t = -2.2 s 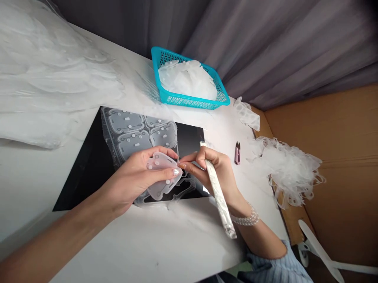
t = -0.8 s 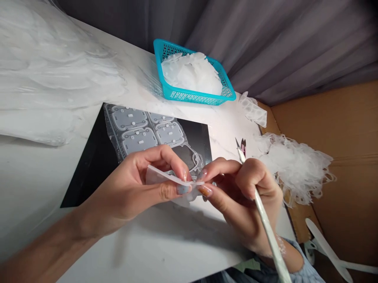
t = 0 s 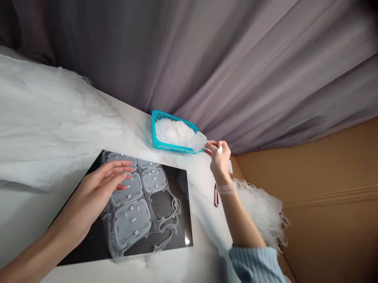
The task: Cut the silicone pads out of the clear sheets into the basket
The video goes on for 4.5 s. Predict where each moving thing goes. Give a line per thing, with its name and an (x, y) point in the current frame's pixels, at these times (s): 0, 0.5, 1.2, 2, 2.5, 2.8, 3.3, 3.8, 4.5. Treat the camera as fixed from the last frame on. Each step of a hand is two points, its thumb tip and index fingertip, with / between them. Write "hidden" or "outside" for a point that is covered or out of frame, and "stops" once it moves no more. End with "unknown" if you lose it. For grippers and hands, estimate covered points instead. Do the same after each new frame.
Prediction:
white-handled craft knife: (220, 150) (207, 133) (178, 196) (179, 225) (172, 227) (168, 224) outside (155, 275) (222, 195)
clear molded silicone sheet: (141, 200) (141, 200) (134, 201) (141, 194) (139, 190) (138, 187) (139, 189) (138, 184) (143, 199)
translucent silicone pad: (132, 222) (132, 222) (132, 222) (132, 222) (132, 222) (132, 222) (132, 222) (135, 207) (182, 189)
left hand: (132, 169)/(133, 166) (125, 186)/(133, 183) (132, 220)/(142, 199) (137, 197)/(144, 174) (119, 255)/(129, 223) (121, 254)/(129, 227) (112, 256)/(128, 232) (119, 253)/(129, 226) (135, 228)/(135, 229)
right hand: (210, 141)/(218, 147) (206, 127)/(199, 132) (161, 184)/(154, 180) (151, 210)/(148, 203) (143, 214)/(141, 211) (136, 220)/(131, 224) (131, 240)/(121, 233) (145, 221)/(136, 209) (203, 183)/(197, 179)

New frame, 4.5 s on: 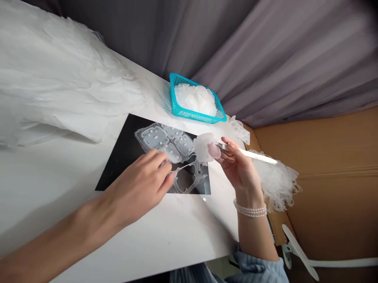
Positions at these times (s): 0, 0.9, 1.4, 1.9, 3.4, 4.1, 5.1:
white-handled craft knife: (247, 153) (225, 176) (215, 186) (210, 184) (242, 197) (230, 107) (203, 152)
clear molded silicone sheet: (172, 153) (177, 148) (177, 148) (177, 148) (177, 148) (177, 148) (164, 151)
translucent silicone pad: (206, 148) (181, 159) (179, 162) (179, 164) (191, 161) hidden hidden
left hand: (171, 172)/(168, 175) (190, 164)/(186, 163) (189, 168)/(183, 169) (188, 170)/(182, 175) (198, 167)/(200, 166) (154, 153)/(160, 148) (170, 170)/(175, 154)
right hand: (227, 144)/(221, 141) (194, 159)/(209, 163) (195, 162)/(210, 171) (196, 162)/(210, 170) (201, 168)/(221, 177) (234, 102)/(232, 105) (184, 149)/(180, 148)

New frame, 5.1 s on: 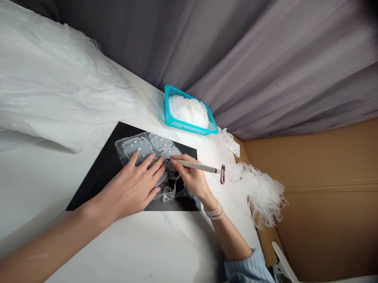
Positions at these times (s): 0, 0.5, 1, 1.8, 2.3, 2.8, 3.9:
white-handled craft knife: (195, 165) (190, 170) (175, 190) (252, 167) (220, 157) (227, 160) (226, 119)
translucent silicone pad: (171, 154) (171, 154) (171, 154) (231, 151) (181, 167) (182, 174) hidden
left hand: (159, 184)/(166, 166) (161, 183)/(167, 168) (160, 184)/(162, 171) (158, 186)/(165, 170) (172, 162)/(180, 157) (172, 168)/(182, 164) (135, 146)/(141, 143)
right hand: (175, 162)/(171, 160) (171, 163)/(165, 164) (166, 171)/(161, 165) (241, 150)/(239, 152) (211, 149)/(204, 148) (218, 154)/(208, 153) (222, 107)/(214, 108)

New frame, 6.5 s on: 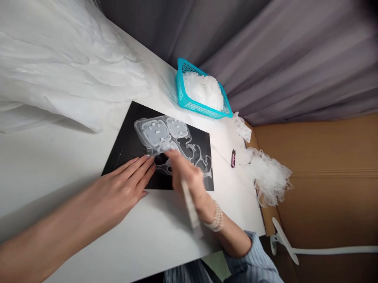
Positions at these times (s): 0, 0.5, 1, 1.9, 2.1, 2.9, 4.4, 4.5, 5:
white-handled craft knife: (189, 201) (275, 170) (258, 160) (254, 160) (251, 160) (242, 101) (210, 131) (204, 135) (196, 146)
translucent silicone pad: (169, 149) (250, 153) (211, 158) (202, 157) (201, 157) hidden hidden hidden hidden
left hand: (145, 187)/(153, 168) (146, 189)/(154, 171) (183, 160)/(195, 145) (182, 154)/(177, 152) (182, 154)/(178, 154) (134, 121)/(139, 113) (179, 165)/(176, 147) (177, 165)/(173, 146) (172, 164)/(170, 144)
right hand: (180, 159)/(168, 151) (260, 152)/(257, 153) (246, 148)/(230, 145) (237, 152)/(234, 144) (238, 152)/(235, 143) (245, 83)/(229, 86) (185, 132)/(183, 136) (181, 136)/(181, 141) (175, 142)/(175, 146)

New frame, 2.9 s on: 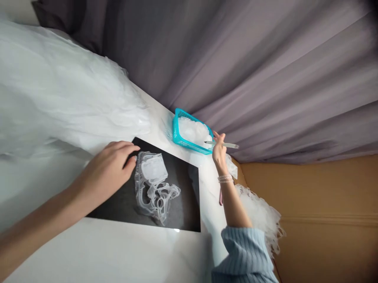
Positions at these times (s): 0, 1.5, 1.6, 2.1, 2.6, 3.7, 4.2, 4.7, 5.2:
white-handled craft knife: (223, 144) (196, 167) (191, 171) (184, 180) (165, 209) (224, 179) stops
clear molded silicone sheet: (154, 187) (162, 179) (161, 180) (158, 186) (157, 184) (156, 191) stops
translucent silicone pad: (154, 167) (154, 167) (154, 167) (154, 167) (154, 167) (191, 177) (184, 177) stops
left hand: (134, 154)/(139, 147) (166, 198)/(166, 179) (164, 198)/(164, 178) (160, 197)/(161, 176) (155, 199)/(158, 178) (167, 182)/(173, 178) (168, 179)/(171, 174) (161, 177)/(167, 170) (163, 176)/(170, 169)
right hand: (223, 132)/(213, 132) (175, 166)/(173, 170) (171, 170)/(171, 174) (165, 174)/(165, 178) (159, 183)/(152, 178) (215, 173)/(216, 167) (211, 174)/(209, 166) stops

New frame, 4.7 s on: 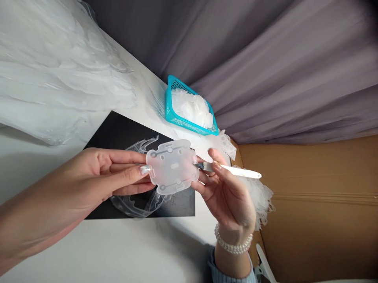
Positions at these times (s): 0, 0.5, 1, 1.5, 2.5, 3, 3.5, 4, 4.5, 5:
white-handled craft knife: (229, 170) (228, 169) (232, 173) (187, 270) (174, 273) (262, 147) (237, 131) (200, 162) (166, 180) (161, 191)
clear molded silicone sheet: (139, 182) (139, 182) (139, 182) (139, 182) (139, 182) (139, 182) (141, 180) (145, 170) (137, 163) (142, 163)
translucent silicone pad: (172, 167) (172, 167) (172, 168) (142, 191) (133, 195) (211, 123) hidden hidden hidden hidden
translucent silicone pad: hidden hidden hidden hidden hidden (121, 175) (124, 170) (129, 164) (121, 160) (121, 160)
left hand: (143, 166)/(154, 154) (145, 164)/(157, 154) (146, 166)/(156, 154) (150, 159)/(160, 155) (151, 169)/(152, 164) (118, 133)/(125, 126) (106, 197)/(129, 174) (119, 202)/(130, 171) (112, 222)/(128, 184) (111, 221)/(124, 178)
right hand: (213, 163)/(211, 152) (212, 163)/(210, 150) (216, 168)/(216, 155) (157, 265)/(154, 265) (149, 247)/(131, 267) (233, 127)/(226, 124) (232, 113)/(213, 105) (194, 144)/(181, 138) (128, 174)/(123, 172) (123, 178)/(114, 179)

